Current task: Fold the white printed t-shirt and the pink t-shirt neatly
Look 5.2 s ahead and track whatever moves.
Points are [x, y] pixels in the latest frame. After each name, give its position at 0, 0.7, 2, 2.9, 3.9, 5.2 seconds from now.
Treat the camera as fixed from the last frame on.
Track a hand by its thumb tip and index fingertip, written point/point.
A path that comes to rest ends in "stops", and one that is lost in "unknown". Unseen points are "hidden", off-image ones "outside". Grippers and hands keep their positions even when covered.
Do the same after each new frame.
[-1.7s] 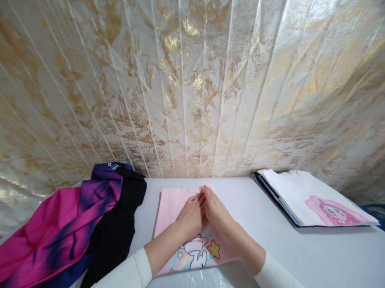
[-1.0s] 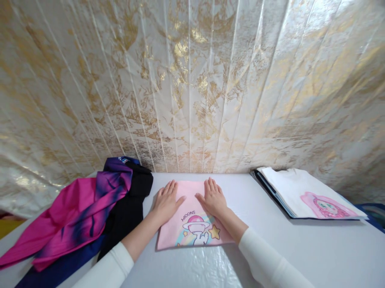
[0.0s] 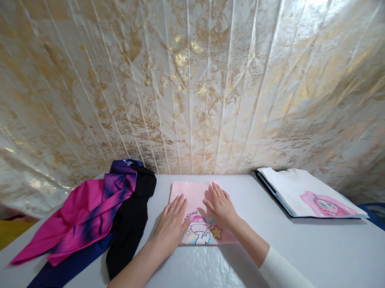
pink Snoopy t-shirt: [198, 213] [200, 213] [213, 225] [216, 221] [212, 222] [209, 221]
left hand: [190, 216]/[188, 200] [206, 227]/[203, 208] [179, 247]/[179, 226] [233, 258]/[240, 240] [200, 250]/[204, 222] [188, 233]/[194, 214]
right hand: [204, 202]/[210, 188] [217, 187]/[218, 182] [196, 183]/[196, 179] [235, 192]/[231, 190] [193, 184]/[190, 184] [210, 225]/[202, 210]

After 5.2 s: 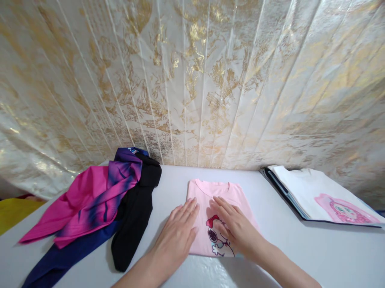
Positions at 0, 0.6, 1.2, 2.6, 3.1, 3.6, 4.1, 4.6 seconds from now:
left hand: [194, 226]/[200, 207] [204, 229]/[203, 207] [256, 241]/[249, 214] [197, 193]/[204, 185] [190, 201]/[199, 190] [203, 217]/[202, 199] [185, 189]/[187, 179] [183, 199]/[182, 191]
right hand: [217, 220]/[209, 204] [218, 228]/[218, 205] [234, 184]/[232, 186] unknown

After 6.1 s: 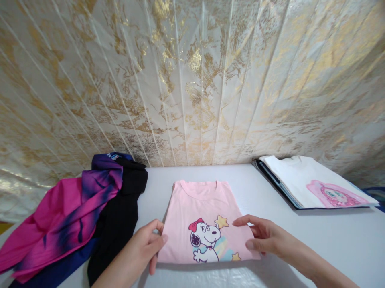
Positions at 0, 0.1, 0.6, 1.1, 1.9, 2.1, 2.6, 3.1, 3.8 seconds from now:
pink Snoopy t-shirt: [206, 221] [206, 223] [205, 229] stops
left hand: [172, 235]/[165, 241] [170, 241]/[166, 238] [156, 255]/[167, 225] [243, 269]/[249, 240] [239, 264]/[250, 250] [245, 265]/[252, 240] [244, 264]/[241, 222] [249, 236]/[236, 204] [243, 239]/[233, 213]
right hand: [246, 245]/[235, 228] [248, 249]/[237, 231] [254, 257]/[237, 241] [224, 180]/[220, 182] [230, 183]/[224, 184] [227, 185]/[223, 186] [228, 182]/[224, 184] [226, 185]/[226, 189] [220, 192]/[211, 190]

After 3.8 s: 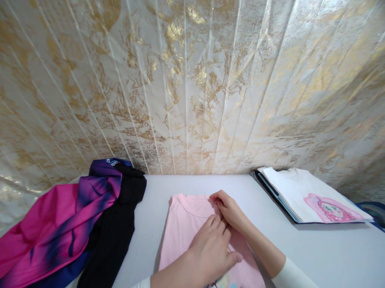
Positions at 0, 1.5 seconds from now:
pink Snoopy t-shirt: [206, 242] [203, 249]
left hand: [245, 255]/[234, 226] [165, 257]/[174, 227]
right hand: [221, 203]/[212, 201] [183, 203]/[177, 200]

